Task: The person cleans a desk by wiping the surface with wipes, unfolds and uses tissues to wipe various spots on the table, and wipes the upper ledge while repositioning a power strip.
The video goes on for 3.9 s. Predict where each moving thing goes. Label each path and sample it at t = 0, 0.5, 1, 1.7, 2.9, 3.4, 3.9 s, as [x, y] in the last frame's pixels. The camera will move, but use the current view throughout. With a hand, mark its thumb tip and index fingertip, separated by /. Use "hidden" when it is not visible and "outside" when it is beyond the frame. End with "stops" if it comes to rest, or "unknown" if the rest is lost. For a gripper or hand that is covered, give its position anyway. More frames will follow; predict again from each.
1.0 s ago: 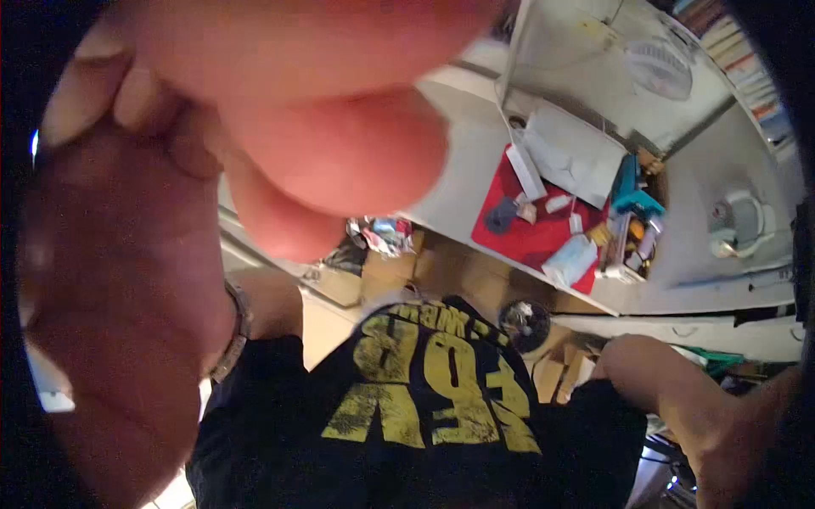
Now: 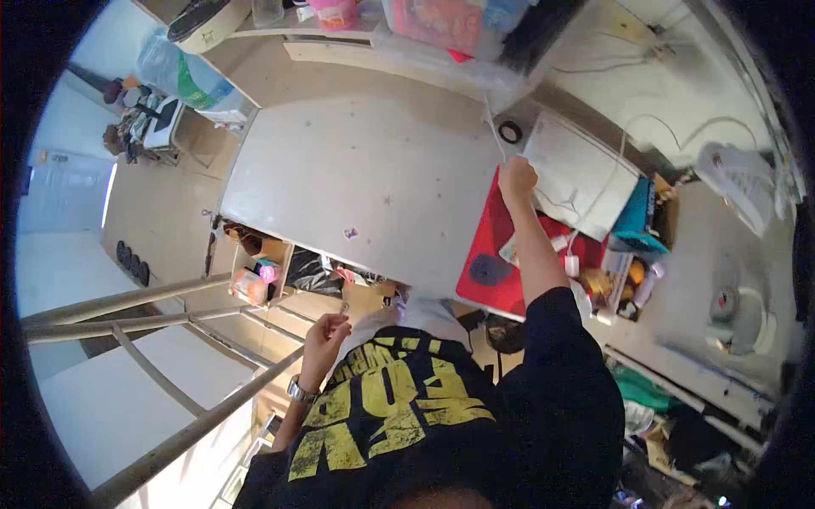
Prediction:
white power strip: [513, 247] [470, 187] [371, 109] [369, 96] [374, 82] stops
left hand: [346, 325]/[346, 320] [342, 312]/[340, 306] [313, 324]/[312, 321] [317, 351]/[317, 349] [327, 380]/[340, 390] [331, 357]/[331, 365] [330, 327]/[332, 327]
right hand: [508, 163]/[511, 166] [478, 128]/[482, 145] [418, 104]/[411, 108] [410, 100]/[408, 100] [375, 106]/[385, 93] [359, 251]/[364, 251] [578, 320]/[585, 326]

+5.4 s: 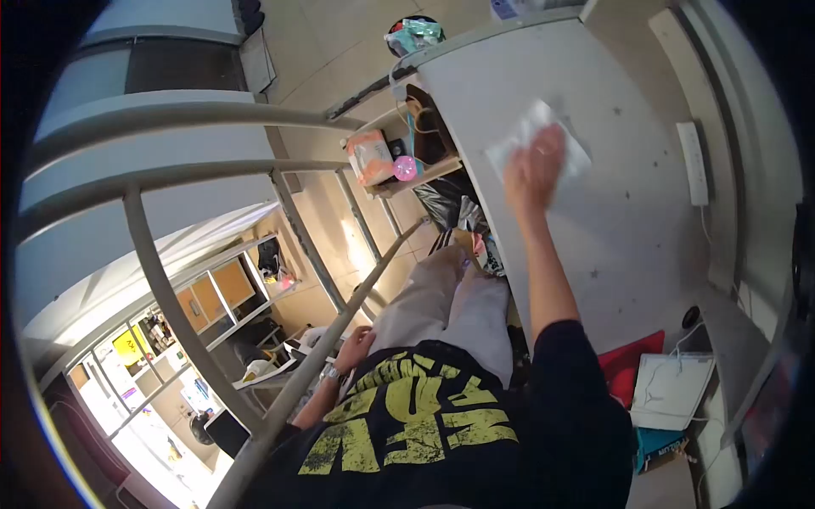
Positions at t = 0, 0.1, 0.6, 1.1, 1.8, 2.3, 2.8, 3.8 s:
white wipe: [537, 150] [489, 102] [478, 76] [433, 68] [512, 31] [606, 30] [674, 75] [698, 255]
left hand: [373, 334]/[370, 330] [369, 337]/[366, 332] [369, 346]/[371, 345] [372, 343]/[375, 343] [366, 346]/[368, 345] [366, 347]/[369, 348] [369, 342]/[370, 348] [386, 332]/[377, 334]
right hand: [520, 148]/[548, 129] [468, 103]/[482, 78] [462, 101]/[472, 77] [433, 90]/[425, 75] [515, 33]/[519, 34] [599, 48]/[600, 42] [657, 74]/[662, 74] [684, 250]/[687, 250]

